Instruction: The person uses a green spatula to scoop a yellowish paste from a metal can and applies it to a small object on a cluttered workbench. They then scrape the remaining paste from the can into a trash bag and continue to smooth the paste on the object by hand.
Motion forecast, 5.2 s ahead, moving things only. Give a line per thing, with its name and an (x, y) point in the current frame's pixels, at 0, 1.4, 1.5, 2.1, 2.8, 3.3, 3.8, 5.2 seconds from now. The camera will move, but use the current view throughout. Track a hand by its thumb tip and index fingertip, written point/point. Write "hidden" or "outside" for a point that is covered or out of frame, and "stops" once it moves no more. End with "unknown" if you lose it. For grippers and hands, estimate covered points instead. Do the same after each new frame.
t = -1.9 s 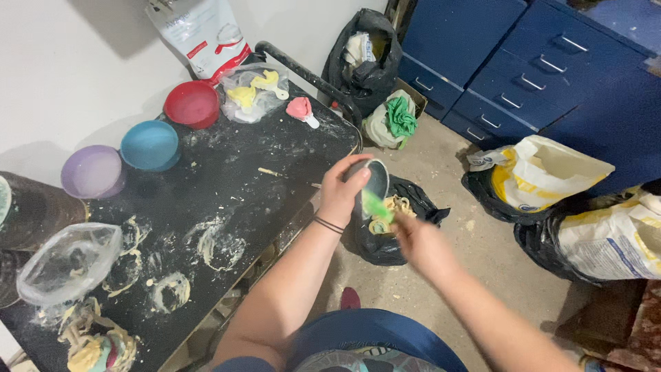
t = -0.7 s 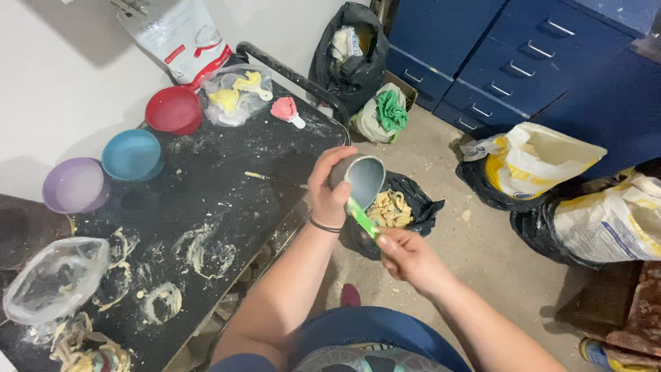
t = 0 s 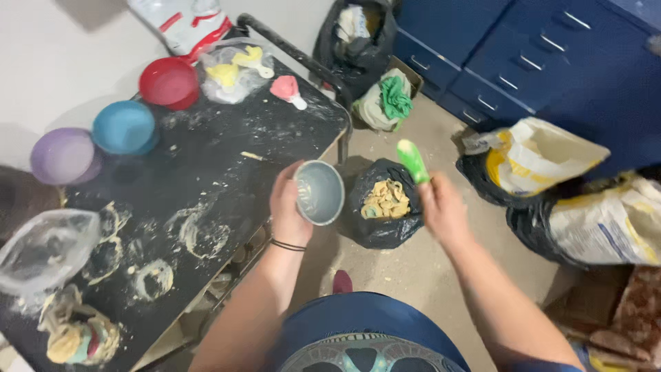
small grey bowl: (318, 192) (181, 229) (178, 230) stops
green spatula: (413, 163) (220, 199) stops
blue plastic bowl: (125, 128) (103, 135) (106, 142) (134, 205) (109, 216) (126, 135) stops
left hand: (297, 181)/(300, 167) (168, 253)/(154, 230) (166, 253)/(155, 229) (179, 253)/(156, 230) (177, 252)/(156, 230) (162, 296)/(149, 264) outside/(144, 356) outside
right hand: (420, 185)/(420, 188) (149, 159)/(152, 147) (158, 165)/(159, 151) (198, 213)/(188, 208) (165, 220)/(170, 223) (149, 156)/(152, 144) (163, 276)/(123, 240) outside/(27, 347)

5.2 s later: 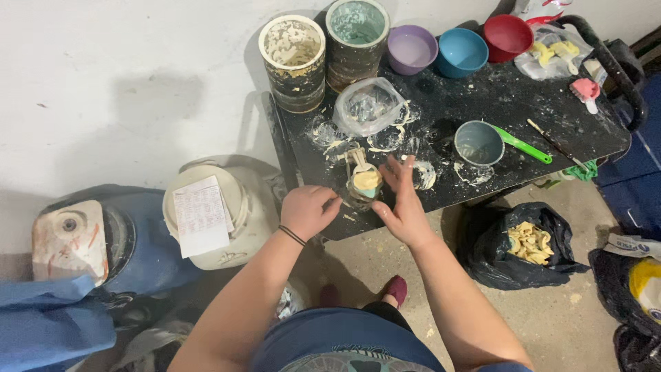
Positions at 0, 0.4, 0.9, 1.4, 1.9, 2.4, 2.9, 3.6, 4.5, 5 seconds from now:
right hand: (372, 203)/(413, 156) (370, 214)/(414, 172) (441, 158)/(477, 127) (364, 212)/(384, 165) (347, 215)/(365, 169) (359, 216)/(367, 168) (445, 155)/(475, 129) (341, 231)/(341, 186) (353, 233)/(341, 195) (357, 227)/(343, 189)

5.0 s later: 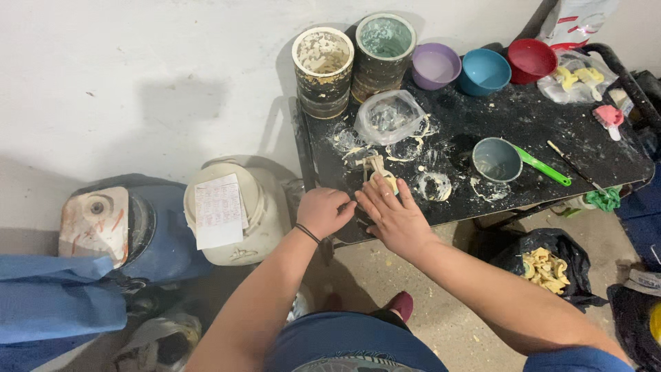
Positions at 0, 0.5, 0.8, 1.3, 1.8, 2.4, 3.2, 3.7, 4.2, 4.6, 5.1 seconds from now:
right hand: (370, 230)/(359, 192) (373, 236)/(367, 195) (378, 240)/(384, 198) (490, 183)/(501, 151) (493, 191)/(513, 152) (417, 210)/(425, 175) (376, 239)/(377, 203) (381, 239)/(388, 203) (489, 186)/(510, 152) (495, 190)/(507, 160) (453, 190)/(465, 163)

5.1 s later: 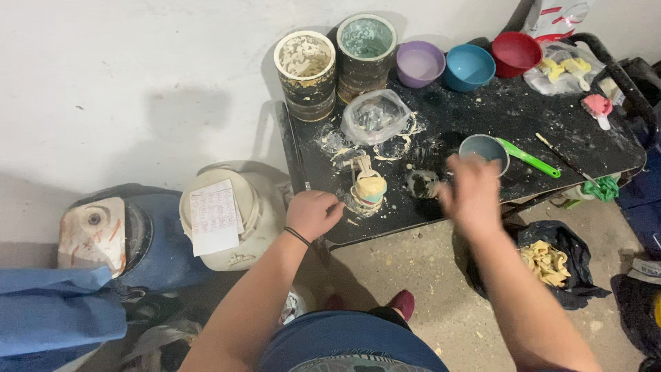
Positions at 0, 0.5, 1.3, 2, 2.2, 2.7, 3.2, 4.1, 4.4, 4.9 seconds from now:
right hand: (440, 186)/(451, 159) (350, 231)/(348, 197) (390, 218)/(401, 179) (486, 181)/(492, 157) (445, 191)/(447, 174) (364, 227)/(366, 194) (381, 211)/(388, 175) (377, 200)/(383, 165) (378, 203)/(399, 162) (459, 182)/(501, 150)

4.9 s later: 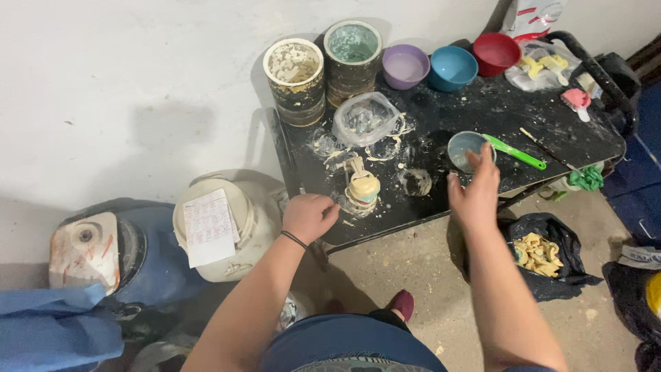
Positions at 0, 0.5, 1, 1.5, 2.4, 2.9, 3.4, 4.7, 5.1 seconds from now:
right hand: (449, 178)/(487, 144) (473, 168)/(477, 150) (460, 173)/(477, 136) (468, 177)/(465, 144) (447, 176)/(463, 132) (381, 220)/(383, 185) (368, 231)/(375, 192) (465, 172)/(461, 154) (411, 192)/(409, 193)

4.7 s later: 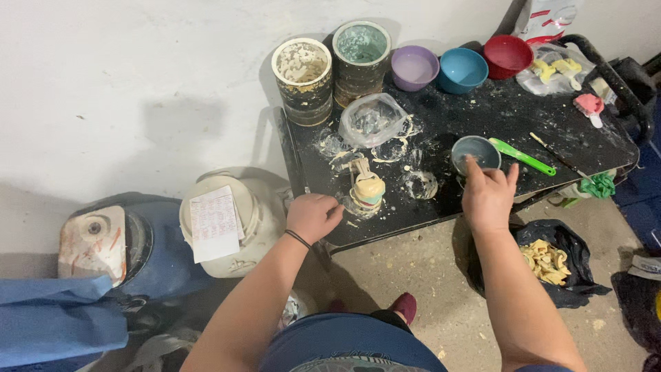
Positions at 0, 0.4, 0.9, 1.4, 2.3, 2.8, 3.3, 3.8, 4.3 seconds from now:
right hand: (473, 176)/(469, 157) (417, 194)/(414, 196) (360, 237)/(358, 202) (364, 228)/(373, 189) (399, 191)/(415, 160) (468, 180)/(472, 150) (479, 180)/(480, 172) (373, 195)/(374, 162) (357, 204)/(361, 151)

